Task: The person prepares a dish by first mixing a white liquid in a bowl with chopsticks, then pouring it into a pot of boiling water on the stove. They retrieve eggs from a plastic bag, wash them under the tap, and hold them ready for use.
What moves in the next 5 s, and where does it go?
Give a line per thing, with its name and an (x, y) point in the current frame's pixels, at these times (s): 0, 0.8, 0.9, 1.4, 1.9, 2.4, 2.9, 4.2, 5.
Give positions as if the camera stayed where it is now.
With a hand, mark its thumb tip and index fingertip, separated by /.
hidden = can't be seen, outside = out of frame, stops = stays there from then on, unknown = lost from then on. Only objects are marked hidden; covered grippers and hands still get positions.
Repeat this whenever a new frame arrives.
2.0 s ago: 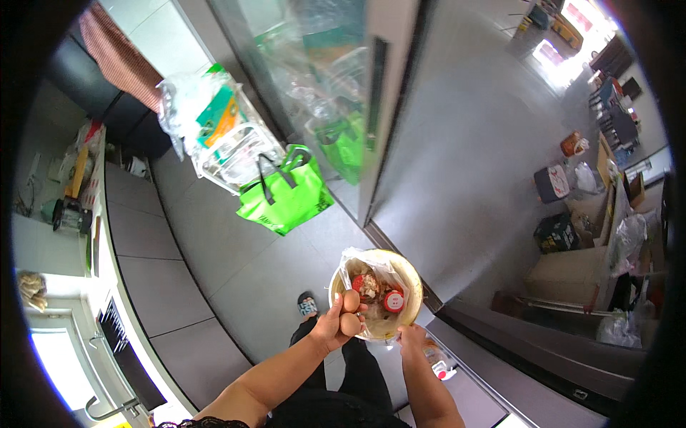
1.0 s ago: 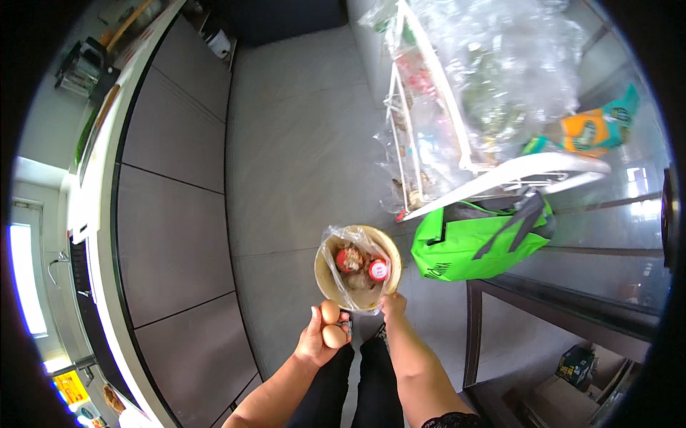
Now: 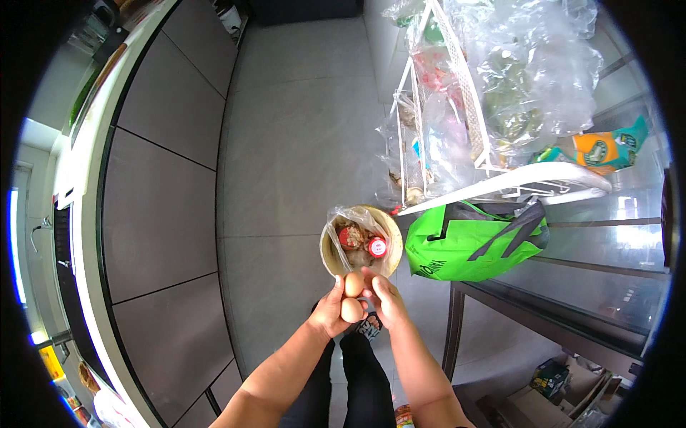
brown egg: (354, 285) (374, 251) (375, 249) (373, 254) (373, 256) (359, 272) (345, 301) (62, 340) (68, 317)
brown egg: (352, 310) (354, 253) (354, 250) (347, 247) (346, 248) (349, 236) (314, 264) (63, 367) (70, 350)
left hand: (336, 275)/(361, 283) (350, 239)/(359, 242) (353, 246)/(362, 238) (346, 242)/(353, 235) (342, 232)/(356, 244) (337, 221)/(355, 228) (292, 239)/(320, 247) (58, 362)/(61, 358) (65, 348)/(69, 344)
right hand: (374, 280)/(367, 272) (373, 255)/(377, 239) (375, 252)/(377, 236) (380, 242)/(369, 243) (376, 246)/(368, 244) (354, 274)/(358, 240) (336, 304)/(335, 249) (57, 335)/(63, 339) (65, 316)/(71, 323)

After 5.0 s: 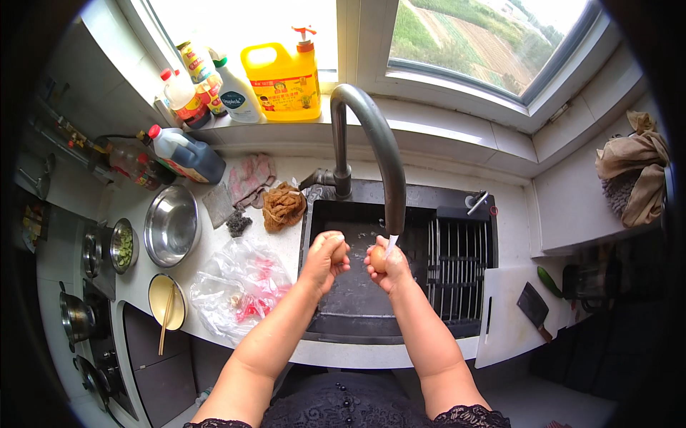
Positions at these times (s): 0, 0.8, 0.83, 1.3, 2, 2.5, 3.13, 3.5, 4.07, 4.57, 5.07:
brown egg: (381, 258) (410, 276) (410, 275) (402, 273) (387, 266) (407, 276) (391, 267) (402, 271) (388, 272) (392, 279) hidden
brown egg: (336, 250) (380, 263) (379, 263) (375, 266) (355, 258) (373, 264) (359, 264) (373, 265) hidden hidden hidden
left hand: (337, 236)/(340, 235) (379, 246)/(388, 252) (378, 246)/(386, 251) (377, 249)/(381, 253) (368, 248)/(362, 243) (380, 244)/(384, 254) (363, 247)/(365, 254) (385, 243)/(383, 254) (338, 215)/(298, 197) (348, 239)/(331, 226) (361, 299)/(361, 286)
right hand: (378, 238)/(369, 250) (413, 261)/(408, 260) (413, 260)/(407, 259) (407, 256)/(399, 258) (383, 249)/(379, 252) (405, 261)/(401, 257) (393, 247)/(385, 255) (396, 257)/(398, 257) (377, 264)/(379, 255) (383, 266)/(385, 264) (382, 288)/(389, 276)

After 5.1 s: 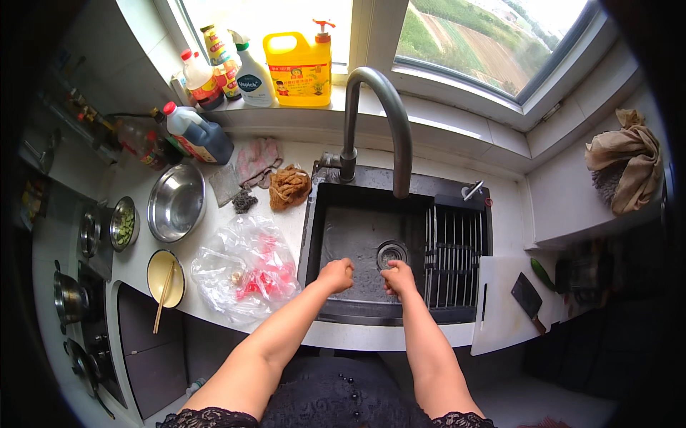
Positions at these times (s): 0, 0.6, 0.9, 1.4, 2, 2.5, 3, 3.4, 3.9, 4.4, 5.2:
brown egg: hidden hidden hidden hidden (262, 263) (368, 260) (374, 286) (359, 301) (345, 294) (170, 288) (158, 290)
brown egg: hidden hidden hidden hidden (219, 298) (292, 295) (310, 290) (242, 264) (278, 281) (154, 293) (156, 286)
left hand: (361, 279)/(361, 267) (348, 283)/(349, 271) (356, 285)/(355, 275) (351, 299)/(351, 284) (231, 301)/(221, 284) (296, 315)/(301, 288) (316, 298)/(321, 283) (232, 277)/(263, 257) (284, 298)/(289, 277) (148, 295)/(161, 280) (149, 289)/(161, 277)
right hand: (381, 271)/(387, 261) (385, 272)/(387, 264) (390, 259)/(386, 253) (373, 262)/(376, 259) (259, 272)/(263, 247) (366, 259)/(375, 243) (368, 284)/(380, 268) (385, 306)/(376, 271) (347, 282)/(351, 269) (163, 291)/(177, 271) (159, 298)/(164, 283)

